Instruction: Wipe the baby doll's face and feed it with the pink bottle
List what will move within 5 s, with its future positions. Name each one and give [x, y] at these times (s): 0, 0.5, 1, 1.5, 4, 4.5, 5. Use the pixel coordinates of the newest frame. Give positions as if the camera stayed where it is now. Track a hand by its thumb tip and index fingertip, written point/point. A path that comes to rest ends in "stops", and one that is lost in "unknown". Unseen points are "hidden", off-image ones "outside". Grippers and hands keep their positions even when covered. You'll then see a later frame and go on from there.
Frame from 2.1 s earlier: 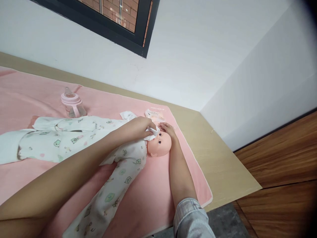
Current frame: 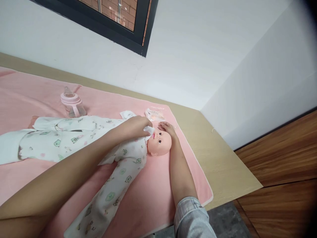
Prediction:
white wipe: [149, 130] [151, 130] [152, 129] [154, 131] [159, 114] stops
pink baby bottle: [72, 103] [72, 103] [72, 103] [72, 103] hidden [73, 102] [96, 88]
left hand: [146, 133]/[142, 132] [148, 130]/[149, 131] [150, 129]/[153, 131] [151, 131]/[154, 133] unknown
right hand: [160, 122]/[161, 123] [160, 123]/[161, 123] [160, 123]/[161, 123] [160, 123]/[161, 123] [169, 115]/[167, 111] [170, 127]/[177, 123] [172, 127]/[178, 123]

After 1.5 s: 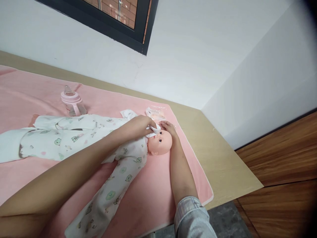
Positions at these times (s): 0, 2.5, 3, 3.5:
white wipe: [155, 130] [159, 113] stops
pink baby bottle: [73, 102] hidden [73, 100] [96, 87]
right hand: [160, 122]/[161, 122] [169, 114]/[168, 110] [171, 126]/[178, 122] [172, 126]/[179, 122]

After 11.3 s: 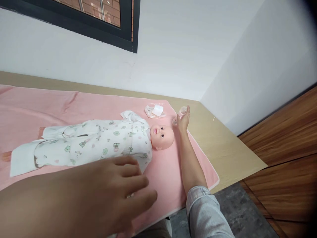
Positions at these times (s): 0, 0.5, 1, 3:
pink baby bottle: [182, 114] [174, 100] [146, 103] hidden
right hand: [178, 115]/[189, 106] [173, 99]/[191, 86] [138, 109]/[154, 84] [172, 118]/[177, 116]

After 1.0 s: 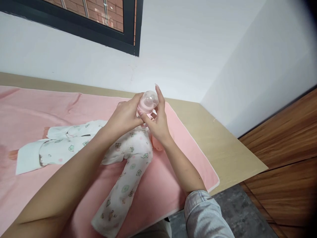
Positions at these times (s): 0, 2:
right hand: [140, 110]/[155, 86] [173, 120]/[178, 117]

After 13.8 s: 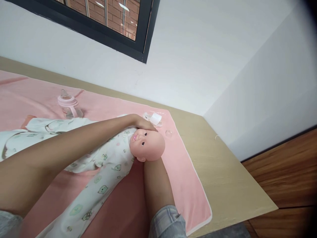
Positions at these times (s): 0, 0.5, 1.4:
left hand: [155, 134]/[153, 137] [158, 134]/[159, 139] [158, 126]/[154, 129]

